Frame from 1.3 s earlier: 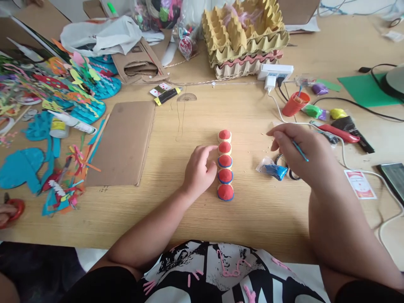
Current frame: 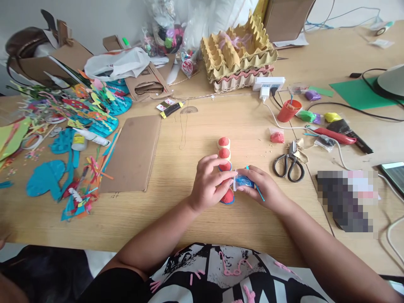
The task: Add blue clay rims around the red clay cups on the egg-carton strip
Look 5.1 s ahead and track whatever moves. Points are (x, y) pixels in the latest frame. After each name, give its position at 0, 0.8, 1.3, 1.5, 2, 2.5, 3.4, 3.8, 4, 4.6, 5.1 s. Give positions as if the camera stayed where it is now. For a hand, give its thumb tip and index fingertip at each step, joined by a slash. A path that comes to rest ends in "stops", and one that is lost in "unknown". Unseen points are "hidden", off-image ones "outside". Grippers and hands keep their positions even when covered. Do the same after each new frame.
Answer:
small plastic bag of blue clay: (243, 181) (247, 183) (247, 185) (246, 185) (246, 186) (245, 180) (240, 173) (240, 178) (241, 180) (244, 183) (247, 179)
thin blue sculpting tool: (258, 189) (263, 190) (263, 190) (263, 190) (263, 191) (259, 187) (263, 195) (260, 209) (259, 213) (267, 192) (267, 185)
left hand: (229, 178)/(235, 175) (232, 183)/(234, 182) (234, 189)/(235, 189) (234, 190)/(234, 190) (235, 191)/(235, 189) (232, 180)/(232, 181) (239, 190)/(242, 187) (235, 190)/(234, 194) (230, 185)/(229, 191) (229, 179)/(228, 188) (238, 190)/(236, 179)
right hand: (237, 188)/(234, 173) (238, 198)/(235, 174) (240, 198)/(235, 177) (239, 199)/(234, 179) (239, 200)/(234, 180) (238, 186)/(242, 166) (243, 184)/(244, 191) (242, 191)/(243, 196) (242, 194)/(245, 202) (240, 193)/(239, 180) (245, 183)/(243, 174)

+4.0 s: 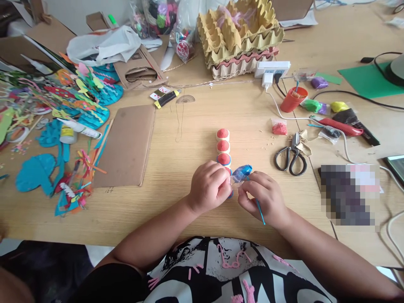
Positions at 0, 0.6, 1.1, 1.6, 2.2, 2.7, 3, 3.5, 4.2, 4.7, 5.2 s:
small plastic bag of blue clay: (241, 174) (244, 178) (247, 173) (246, 175) (245, 183) (246, 174) (246, 175) (244, 178) (248, 172) (242, 174) (242, 178)
thin blue sculpting tool: (259, 209) (268, 187) (269, 179) (265, 180) (263, 187) (269, 176) (269, 183) (261, 187) (269, 181) (262, 185) (262, 187)
left hand: (229, 180)/(228, 185) (228, 173)/(227, 183) (238, 185)/(236, 174) (235, 180)/(235, 178) (238, 185)/(234, 185) (237, 186)/(235, 179) (228, 177)/(228, 170) (231, 175)/(229, 180) (230, 174)/(231, 170) (232, 174)/(230, 175) (236, 178)/(228, 180)
right hand: (241, 189)/(244, 197) (240, 188)/(239, 175) (245, 178)/(243, 168) (245, 180)/(244, 173) (245, 185)/(240, 184) (254, 172)/(246, 170) (249, 180)/(246, 171) (238, 184)/(240, 176) (245, 177)/(248, 172) (240, 182)/(240, 173) (241, 187)/(240, 177)

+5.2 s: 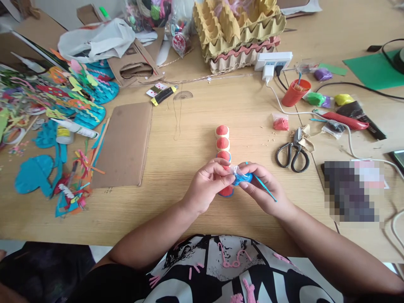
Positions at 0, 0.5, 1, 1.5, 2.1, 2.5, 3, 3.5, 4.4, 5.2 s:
thin blue sculpting tool: (263, 185) (267, 180) (265, 180) (266, 185) (267, 176) (267, 181) (266, 184) (266, 186) (264, 180) (268, 184)
left hand: (236, 177)/(228, 179) (232, 174)/(229, 174) (232, 172)/(230, 172) (237, 181)/(228, 183) (229, 170)/(230, 172) (234, 178)/(233, 181) (233, 177)/(232, 179) (233, 179)/(233, 182) (231, 176)/(227, 178) (237, 183)/(238, 171)
right hand: (242, 185)/(240, 175) (243, 180)/(242, 171) (243, 180)/(243, 169) (242, 188)/(242, 181) (244, 176)/(243, 168) (242, 177)/(243, 169) (240, 180)/(241, 172) (241, 183)/(242, 175) (240, 186)/(243, 164) (243, 184)/(243, 175)

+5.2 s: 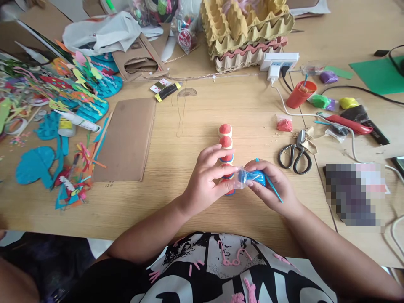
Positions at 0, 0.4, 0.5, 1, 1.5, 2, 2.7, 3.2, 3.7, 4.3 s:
small plastic bag of blue clay: (251, 178) (250, 181) (250, 181) (248, 181) (245, 186) (244, 184) (254, 172) (252, 173) (249, 175) (249, 177)
thin blue sculpting tool: (271, 183) (269, 190) (268, 190) (267, 180) (262, 183) (262, 181) (274, 177) (271, 181) (267, 185) (270, 185)
small piece of blue clay: hidden hidden hidden hidden hidden hidden (219, 156) (235, 177) (232, 174) (227, 170)
left hand: (239, 182)/(241, 170) (243, 184)/(244, 173) (243, 183)/(244, 174) (242, 184)/(243, 178) (244, 191)/(243, 185) (239, 182)/(242, 181) (215, 162)/(220, 154) (238, 181)/(240, 169) (237, 181)/(236, 170) (235, 181)/(229, 164)
right hand: (246, 183)/(247, 174) (244, 187)/(246, 178) (244, 187)/(246, 178) (250, 182)/(242, 176) (246, 187)/(240, 182) (245, 182)/(242, 179) (253, 173)/(255, 168) (246, 179)/(250, 168) (245, 182)/(242, 169) (245, 182)/(244, 172)

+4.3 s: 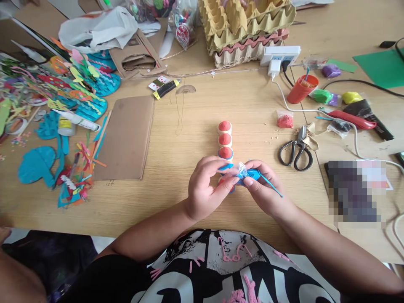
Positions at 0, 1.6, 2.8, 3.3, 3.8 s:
small plastic bag of blue clay: (248, 174) (246, 180) (271, 161) stops
small piece of blue clay: (226, 167) (225, 162) (214, 147) (215, 148) (220, 151)
left hand: (234, 179)/(227, 161) (237, 176)/(230, 161) (213, 160)/(215, 145) (215, 161)/(218, 147) (202, 154)/(222, 148)

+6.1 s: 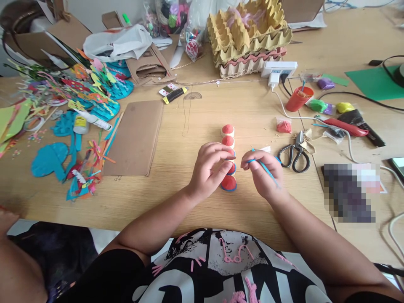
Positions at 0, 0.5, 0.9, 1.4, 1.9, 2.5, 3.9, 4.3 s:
thin blue sculpting tool: (266, 170) (260, 147) (260, 148) (259, 148) (258, 148) (274, 159) (255, 150) (253, 151)
small piece of blue clay: (250, 162) (273, 155) (272, 156) (271, 156) (270, 157) (262, 160) (265, 158) (262, 161)
right hand: (249, 163)/(244, 163) (280, 150)/(267, 161) (279, 151)/(267, 161) (278, 152)/(266, 162) (276, 152)/(265, 162) (269, 157)/(259, 170) (271, 154)/(261, 163) (267, 159)/(257, 165)

